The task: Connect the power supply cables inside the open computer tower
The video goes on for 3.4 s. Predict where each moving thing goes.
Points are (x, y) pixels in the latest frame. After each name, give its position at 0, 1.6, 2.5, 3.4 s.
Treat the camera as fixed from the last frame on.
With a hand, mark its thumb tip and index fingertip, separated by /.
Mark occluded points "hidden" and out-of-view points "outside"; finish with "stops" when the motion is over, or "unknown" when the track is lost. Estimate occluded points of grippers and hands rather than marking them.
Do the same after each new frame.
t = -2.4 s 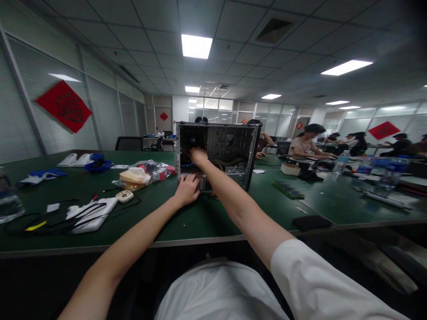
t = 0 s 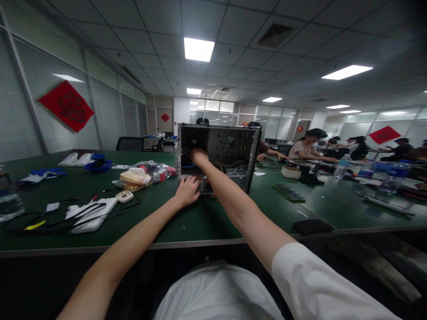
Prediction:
multicolored power cable with wide white connector: (190, 156) (208, 162) (214, 184) (215, 187)
smartphone: (289, 193) (290, 189) (287, 187) (293, 180)
left hand: (199, 190)/(203, 180) (209, 161)/(205, 163) (212, 190)/(209, 190) (213, 194)/(211, 193)
right hand: (189, 155)/(192, 155) (289, 181)/(299, 189) (283, 190)/(293, 188) (285, 185)/(301, 182)

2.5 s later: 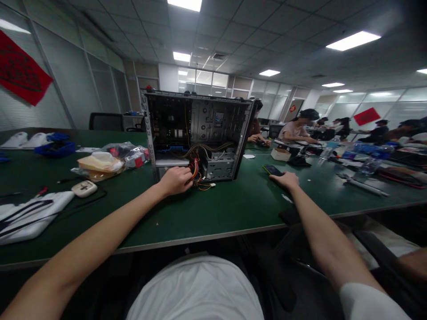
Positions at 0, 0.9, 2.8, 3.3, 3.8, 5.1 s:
multicolored power cable with wide white connector: (194, 173) (196, 176) (196, 177) (196, 176) (197, 177) (178, 156)
smartphone: (274, 172) (282, 165) (277, 177) stops
left hand: (192, 180)/(189, 180) (193, 184)/(191, 183) (195, 184)/(193, 183) (195, 184)/(193, 183) (196, 184)/(193, 183) (163, 160)/(177, 171)
right hand: (269, 174)/(280, 173) (273, 170)/(288, 166) (283, 173)/(285, 175) (293, 168)/(296, 170) (281, 164)/(281, 169) (184, 170)/(191, 176)

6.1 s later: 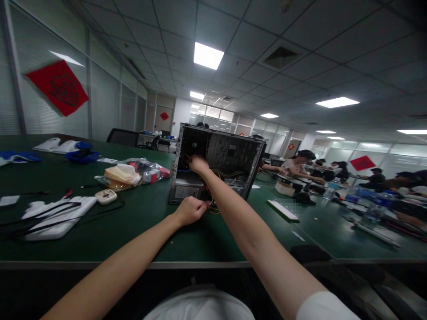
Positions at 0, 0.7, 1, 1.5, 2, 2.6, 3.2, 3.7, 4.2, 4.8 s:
multicolored power cable with wide white connector: (189, 160) (190, 159) (191, 160) (189, 160) (193, 167) (200, 176) (199, 196) (207, 222) (201, 225) (199, 217)
left hand: (207, 204)/(200, 216) (207, 204)/(199, 214) (207, 205)/(201, 214) (207, 206)/(201, 214) (208, 208)/(206, 213) (194, 172)/(198, 168) (210, 199)/(210, 202) (207, 208)/(210, 206) (208, 211)/(208, 209) (206, 205)/(205, 208)

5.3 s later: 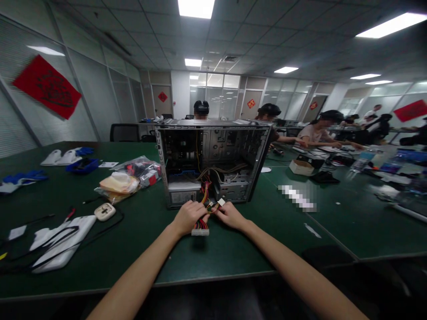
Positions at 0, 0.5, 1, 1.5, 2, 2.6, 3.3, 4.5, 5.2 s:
multicolored power cable with wide white connector: (200, 230) (198, 229) (196, 229) (196, 231) (194, 229) (188, 232) (193, 229) (204, 149) (211, 177)
thin power cable with small white connector: (220, 203) (226, 208) (227, 212) (229, 215) (228, 217) (235, 219) (237, 218) (224, 215) (224, 215)
left hand: (208, 214)/(206, 215) (208, 215)/(209, 216) (209, 215)/(209, 217) (209, 216)/(210, 219) (208, 218)/(209, 221) (204, 218)/(211, 208) (209, 221)/(215, 214) (207, 167)/(206, 171) (211, 195)/(223, 170)
right hand: (212, 209)/(219, 218) (211, 213)/(215, 220) (211, 216)/(215, 223) (212, 219)/(218, 226) (211, 223)/(216, 229) (218, 219)/(218, 228) (219, 219)/(218, 227) (200, 161)/(192, 163) unknown

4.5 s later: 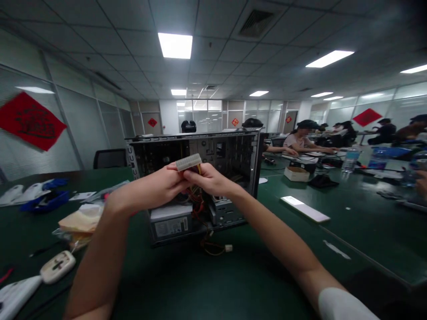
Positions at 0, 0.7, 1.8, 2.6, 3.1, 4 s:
multicolored power cable with wide white connector: (189, 163) (200, 197) (210, 216) (215, 198) (218, 212) (190, 212)
left hand: (195, 185)/(195, 190) (202, 223)/(214, 186) (212, 247)/(228, 210) (220, 213)/(230, 183) (220, 238)/(223, 205) (188, 227)/(191, 198)

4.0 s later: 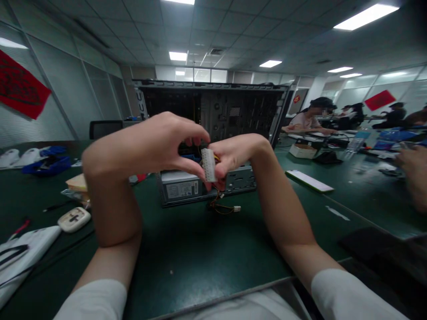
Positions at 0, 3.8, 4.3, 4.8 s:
multicolored power cable with wide white connector: (209, 164) (173, 145) (174, 141) (208, 158)
right hand: (212, 186)/(211, 190) (173, 143)/(176, 145) (172, 140)/(177, 142) (187, 126)/(190, 134)

